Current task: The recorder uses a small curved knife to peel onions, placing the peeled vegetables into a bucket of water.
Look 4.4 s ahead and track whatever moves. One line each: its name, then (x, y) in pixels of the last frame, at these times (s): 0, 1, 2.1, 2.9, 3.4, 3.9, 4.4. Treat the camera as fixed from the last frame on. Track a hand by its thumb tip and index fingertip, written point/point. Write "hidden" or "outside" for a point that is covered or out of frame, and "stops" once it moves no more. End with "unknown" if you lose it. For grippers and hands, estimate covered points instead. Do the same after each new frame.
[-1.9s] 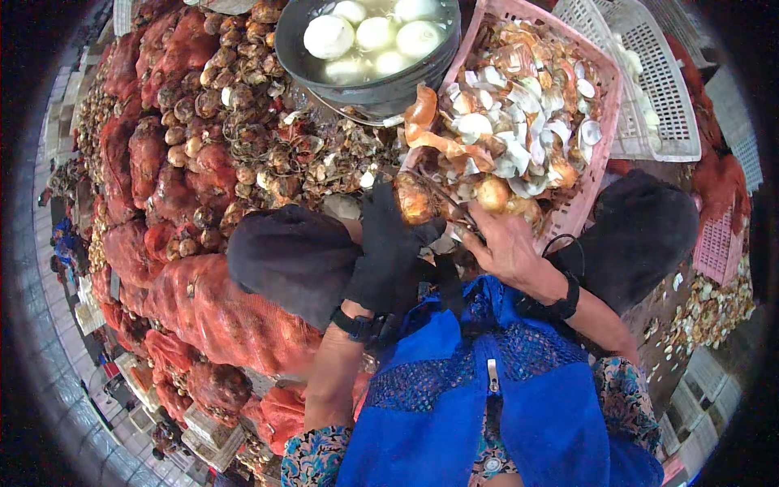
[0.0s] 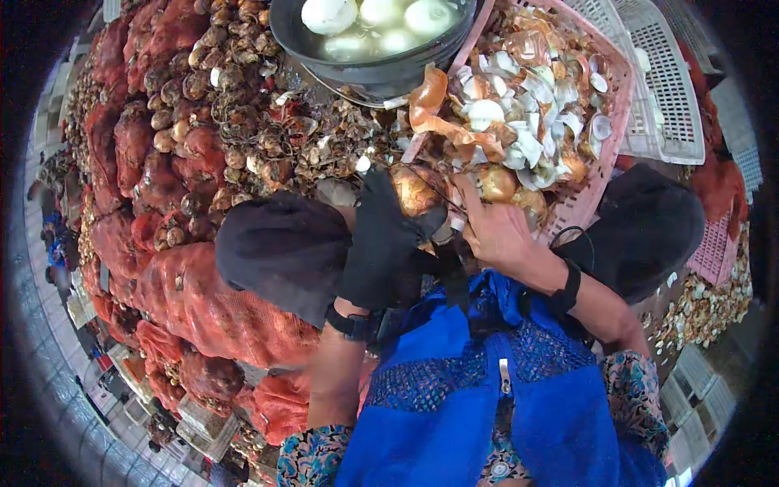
small curved knife: (443, 197) (448, 183) (427, 187) (423, 176) (437, 173) (476, 158) (503, 147)
large onion: (415, 191) (413, 198) (404, 192) (407, 186) (412, 191) (450, 195) (450, 178)
left hand: (439, 211)/(413, 174) (445, 225)/(399, 170) (432, 206)/(403, 178) (431, 202)/(399, 177) (436, 209)/(399, 168) (437, 237)/(424, 179) (428, 209)/(436, 162)
right hand: (471, 226)/(464, 173) (458, 214)/(458, 170) (460, 219)/(444, 171) (449, 198)/(438, 153) (453, 203)/(437, 146) (482, 192)/(481, 151) (520, 188)/(527, 116)

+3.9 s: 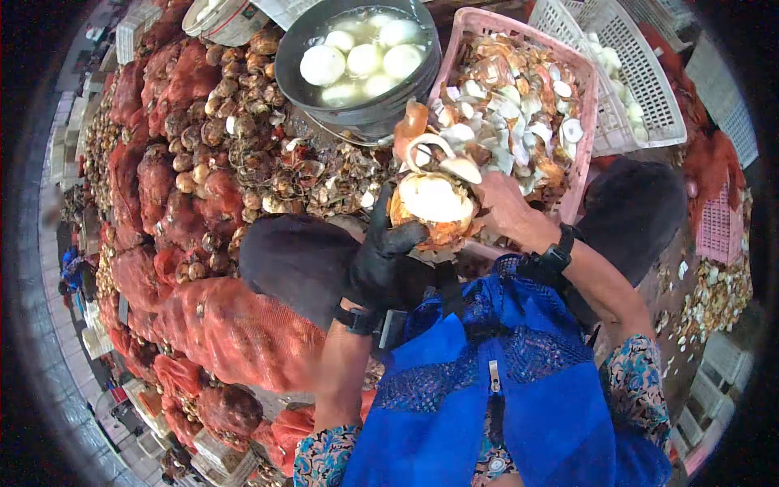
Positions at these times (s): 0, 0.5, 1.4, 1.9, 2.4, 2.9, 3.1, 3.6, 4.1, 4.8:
small curved knife: (458, 178) (477, 163) (455, 182) (459, 161) (459, 162) (462, 158) (479, 144) (493, 158) (461, 183) (457, 161)
large onion: (432, 208) (427, 191) (424, 169) (437, 176) (432, 168) (431, 177) (439, 175) (434, 164) (438, 168) (441, 174)
left hand: (424, 244)/(409, 198) (409, 216)/(416, 181) (417, 181)/(422, 151) (426, 195)/(428, 157) (437, 192)/(416, 154) (420, 175)/(428, 157) (420, 173)/(439, 157) (413, 168)/(431, 152) (446, 193)/(441, 155) (435, 177)/(436, 151)
right hand: (467, 208)/(461, 171) (498, 197)/(493, 132) (481, 217)/(476, 161) (477, 196)/(484, 139) (474, 192)/(471, 139) (479, 192)/(473, 142) (487, 178)/(489, 154) (501, 198)/(503, 165) (486, 217)/(482, 166) (470, 194)/(473, 139)

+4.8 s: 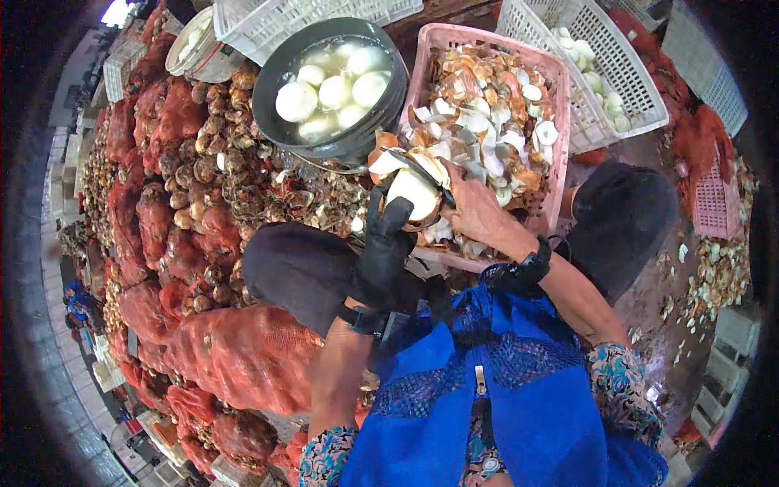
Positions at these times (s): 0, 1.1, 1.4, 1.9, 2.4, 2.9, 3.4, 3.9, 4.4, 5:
small curved knife: (431, 180) (431, 192) (431, 188) (441, 173) (452, 156) (463, 140) (446, 143) (442, 156) (449, 173) (446, 171)
large onion: (413, 197) (409, 179) (414, 186) (423, 184) (419, 195) (431, 196) (431, 195) (421, 196) (423, 203) (431, 205)
left hand: (405, 202)/(406, 175) (422, 198)/(412, 167) (411, 199)/(413, 177) (400, 190)/(414, 169) (422, 195)/(427, 172) (437, 219)/(428, 173) (451, 219)/(423, 161) (450, 218)/(412, 169) (448, 214)/(419, 184) (450, 215)/(428, 183)
right hand: (447, 211)/(444, 157) (457, 232)/(460, 176) (451, 218)/(451, 167) (456, 206)/(456, 165) (467, 216)/(462, 162) (477, 173)/(479, 125) (458, 165)/(460, 178) (448, 181)/(452, 195) (467, 207)/(466, 171) (470, 204)/(458, 162)

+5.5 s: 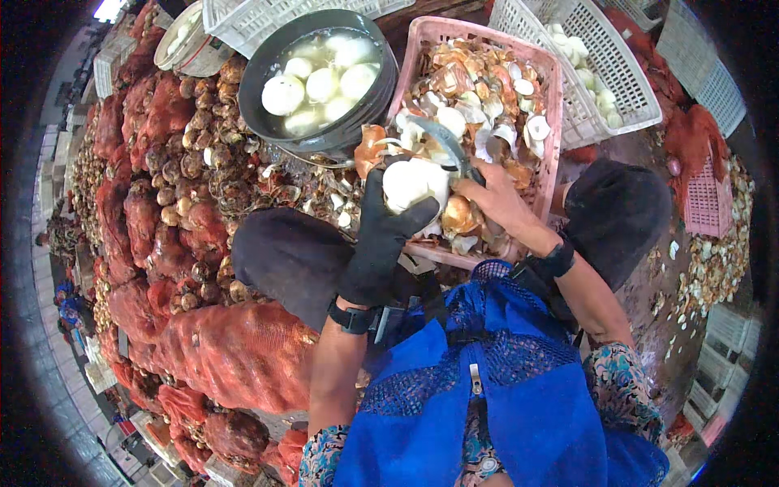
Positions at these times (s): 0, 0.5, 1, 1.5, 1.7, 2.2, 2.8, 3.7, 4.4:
small curved knife: (453, 147) (453, 158) (461, 159) (513, 128) (573, 104) (495, 130) (470, 153) (483, 142) (455, 147)
large onion: (414, 187) (428, 198) (429, 196) (430, 195) (429, 197) (437, 185) (431, 193) (426, 195) (422, 189)
white onion piece: hidden (442, 203) (440, 205) (489, 152) (557, 95) hidden hidden hidden hidden
left hand: (435, 201)/(411, 163) (441, 218)/(420, 171) (437, 223)/(406, 167) (446, 208)/(416, 168) (451, 214)/(421, 172) (450, 197)/(430, 155) (452, 203)/(423, 160) (435, 192)/(425, 168) (395, 174)/(420, 159)
right hand: (456, 180)/(454, 177) (447, 195)/(462, 188) (470, 202)/(457, 189) (520, 155)/(505, 166) (577, 113)/(566, 120) (492, 160)/(489, 150) (476, 200)/(481, 171) (491, 180)/(494, 155) (458, 188)/(454, 176)

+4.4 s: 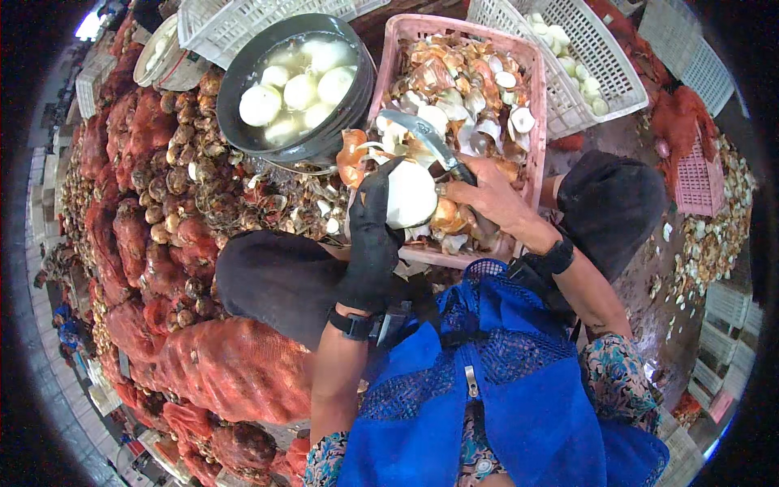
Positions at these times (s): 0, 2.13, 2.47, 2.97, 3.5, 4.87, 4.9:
small curved knife: (438, 147) (426, 137) (421, 138) (424, 137) (465, 128) (408, 148) (408, 147)
large onion: (407, 194) (400, 193) (398, 188) (403, 189) (377, 176) (398, 190) (398, 191)
left hand: (377, 180)/(402, 162) (381, 172)/(393, 155) (432, 195)/(407, 153) (421, 191)/(418, 161) (341, 172)/(373, 152) (418, 198)/(406, 175) (415, 195)/(406, 172)
right hand: (443, 189)/(438, 176) (429, 185)/(430, 179) (428, 179)/(438, 168) (435, 188)/(445, 171) (472, 191)/(460, 175) (427, 193)/(424, 160) (427, 192)/(424, 160)

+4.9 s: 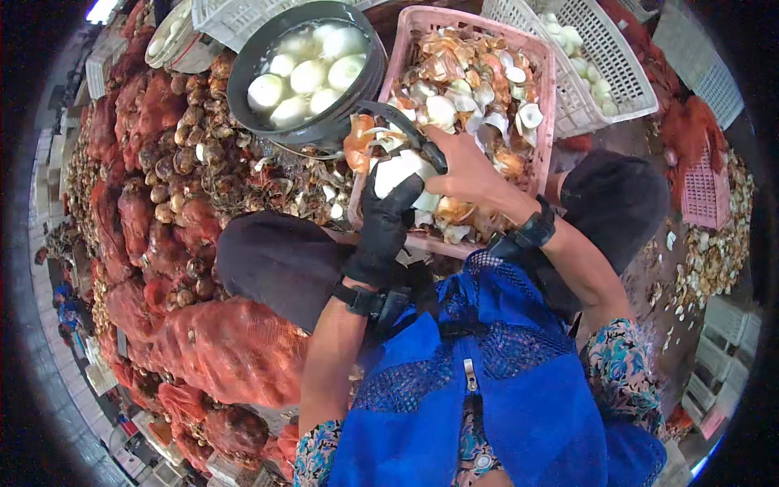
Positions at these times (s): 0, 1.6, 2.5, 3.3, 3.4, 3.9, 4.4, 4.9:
small curved knife: (414, 134) (448, 145) (444, 123) (424, 91) (443, 99) (443, 134) (478, 150) (477, 159)
large onion: (403, 178) (433, 179) (436, 158) (306, 45) stops
left hand: (419, 181)/(410, 158) (435, 212)/(387, 132) (383, 177)/(368, 157) (252, 217)/(222, 199) (208, 233)/(201, 223) (251, 242)/(253, 243) (237, 226)/(225, 227) (237, 219)/(225, 219)
right hand: (431, 179)/(430, 147) (463, 172)/(450, 163) (463, 153)/(454, 150) (432, 132)/(431, 115) (451, 141)/(452, 124) (452, 167)/(458, 136) (481, 183)/(488, 151) (478, 194)/(488, 159)

